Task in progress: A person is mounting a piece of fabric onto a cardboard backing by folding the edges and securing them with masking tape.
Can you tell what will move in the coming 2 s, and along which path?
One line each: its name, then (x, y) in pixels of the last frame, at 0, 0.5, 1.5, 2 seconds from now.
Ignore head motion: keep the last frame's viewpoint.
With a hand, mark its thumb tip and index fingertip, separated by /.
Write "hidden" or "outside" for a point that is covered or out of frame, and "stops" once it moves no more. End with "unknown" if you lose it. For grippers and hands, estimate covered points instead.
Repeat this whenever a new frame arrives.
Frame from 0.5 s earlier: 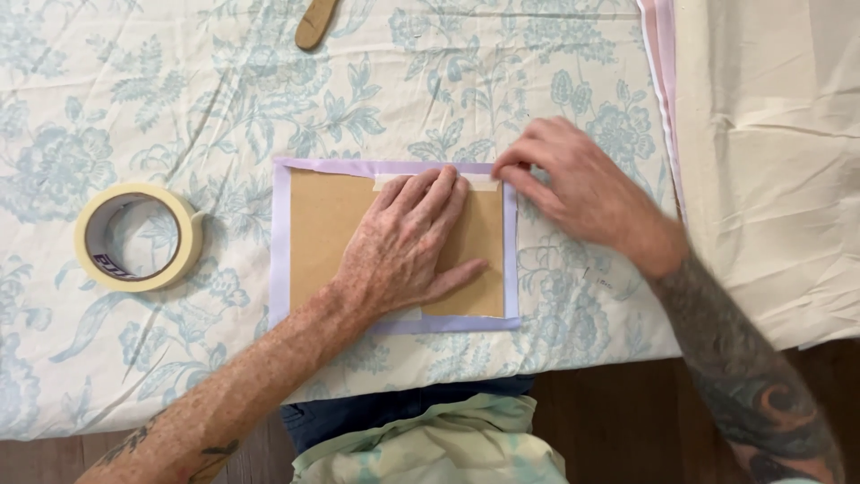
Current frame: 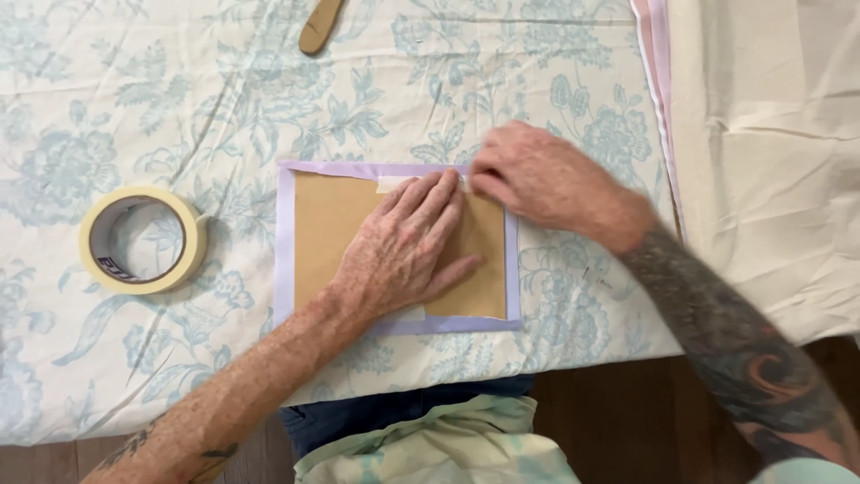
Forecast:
roll of masking tape: (142, 239) (142, 239) (88, 269) hidden
left hand: (483, 260)/(462, 191) (229, 279)/(185, 219) (177, 258)/(187, 233) (162, 248)/(179, 246)
right hand: (469, 186)/(494, 193) (294, 227)/(269, 171) (210, 250)/(183, 222) (152, 253)/(143, 241)

